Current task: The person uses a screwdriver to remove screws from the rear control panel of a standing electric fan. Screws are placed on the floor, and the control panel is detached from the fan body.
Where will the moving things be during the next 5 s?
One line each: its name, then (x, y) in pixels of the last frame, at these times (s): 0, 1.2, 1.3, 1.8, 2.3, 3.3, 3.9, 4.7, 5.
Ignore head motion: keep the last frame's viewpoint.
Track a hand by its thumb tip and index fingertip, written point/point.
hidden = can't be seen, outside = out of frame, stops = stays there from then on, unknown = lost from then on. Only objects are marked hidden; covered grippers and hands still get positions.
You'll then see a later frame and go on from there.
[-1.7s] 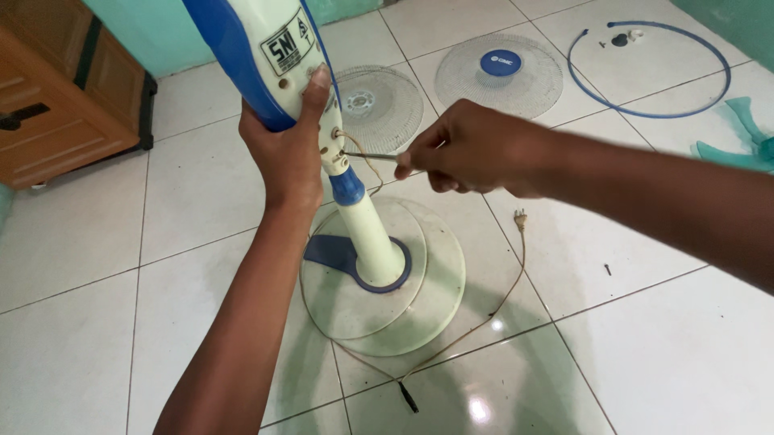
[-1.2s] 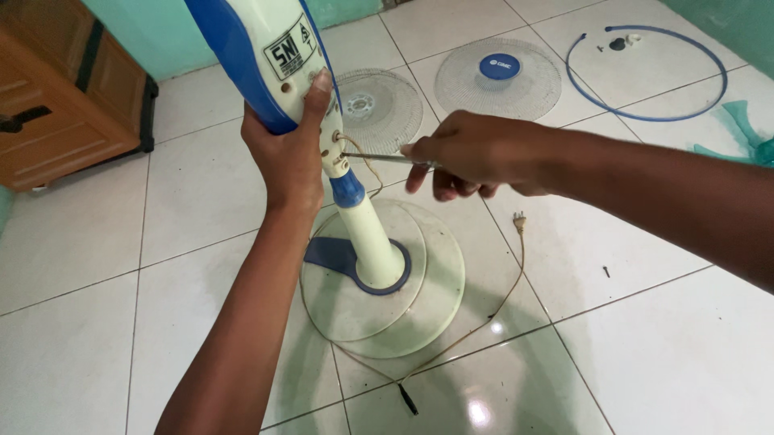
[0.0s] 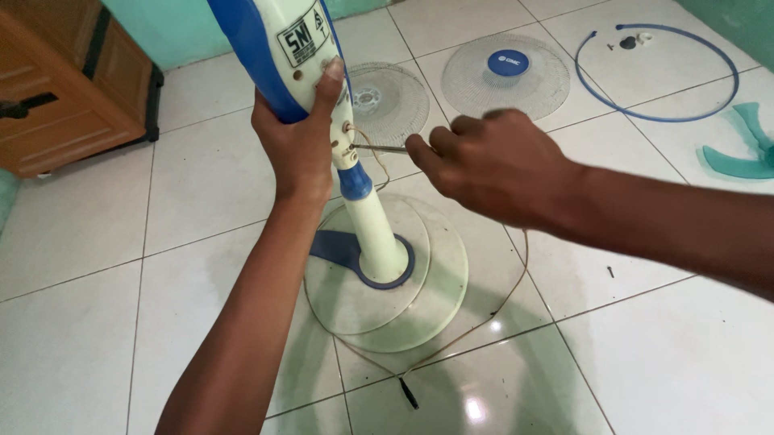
metal screwdriver: (404, 150) (421, 151) (413, 149) (432, 156) (410, 147) (429, 147) (423, 148) (421, 146) (410, 138)
white and blue fan control panel: (290, 46) (295, 38) (295, 39) (293, 36) (291, 34) (288, 8) (283, 6) outside outside
right hand: (443, 165)/(427, 146) (423, 138)/(424, 181) (425, 153)/(439, 179) (418, 121)/(435, 182) (448, 163)/(421, 135) (427, 130)/(422, 174) (434, 139)/(438, 181) (431, 139)/(430, 180) (460, 157)/(418, 121)

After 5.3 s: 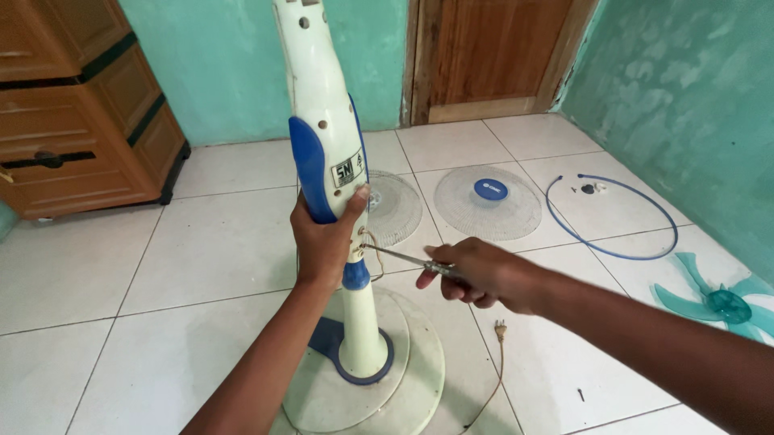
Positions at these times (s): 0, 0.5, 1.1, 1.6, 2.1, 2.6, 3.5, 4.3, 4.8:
metal screwdriver: (421, 262) (416, 259) (409, 228) (390, 232) (383, 242) (392, 242) (381, 253) stops
right hand: (430, 250)/(425, 288) (439, 278)/(432, 258) (376, 256)/(385, 260) (363, 253)/(372, 248) (362, 256)/(369, 246) (364, 255)/(370, 248) (363, 258)/(373, 246) (365, 256)/(371, 245) (372, 256)/(381, 248)

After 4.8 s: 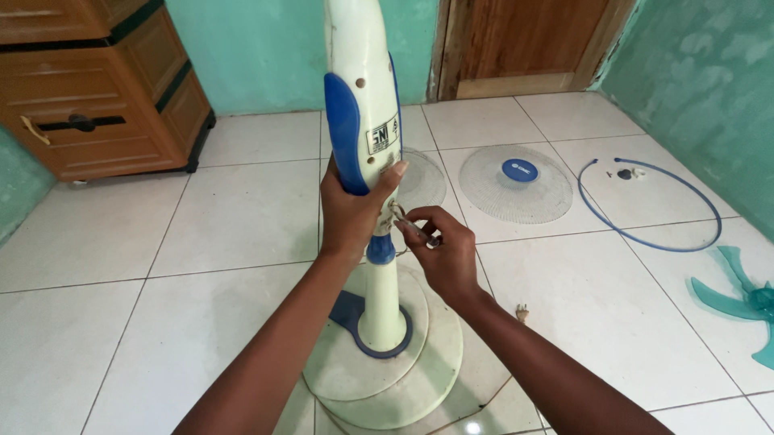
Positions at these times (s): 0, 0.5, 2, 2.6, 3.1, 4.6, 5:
metal screwdriver: (415, 226) (434, 212) (434, 203) (449, 197) (455, 211) hidden hidden
white and blue fan control panel: (363, 103) (341, 97) (341, 97) (341, 97) (341, 97) (341, 97) (348, 163)
small dark screw: hidden (407, 217) (419, 223) (426, 216) (426, 216) hidden hidden
left hand: (401, 170)/(380, 155) (382, 212)/(331, 166) (417, 276)/(416, 252) (414, 279)/(414, 255) (414, 284)/(415, 260) (297, 189)/(262, 178) (373, 243)/(322, 175)
right hand: (400, 228)/(410, 220) (409, 224)/(415, 215) (426, 222)/(433, 218) (447, 213)/(454, 204) (464, 228)/(470, 220) (367, 241)/(408, 145) (316, 220)/(373, 121)

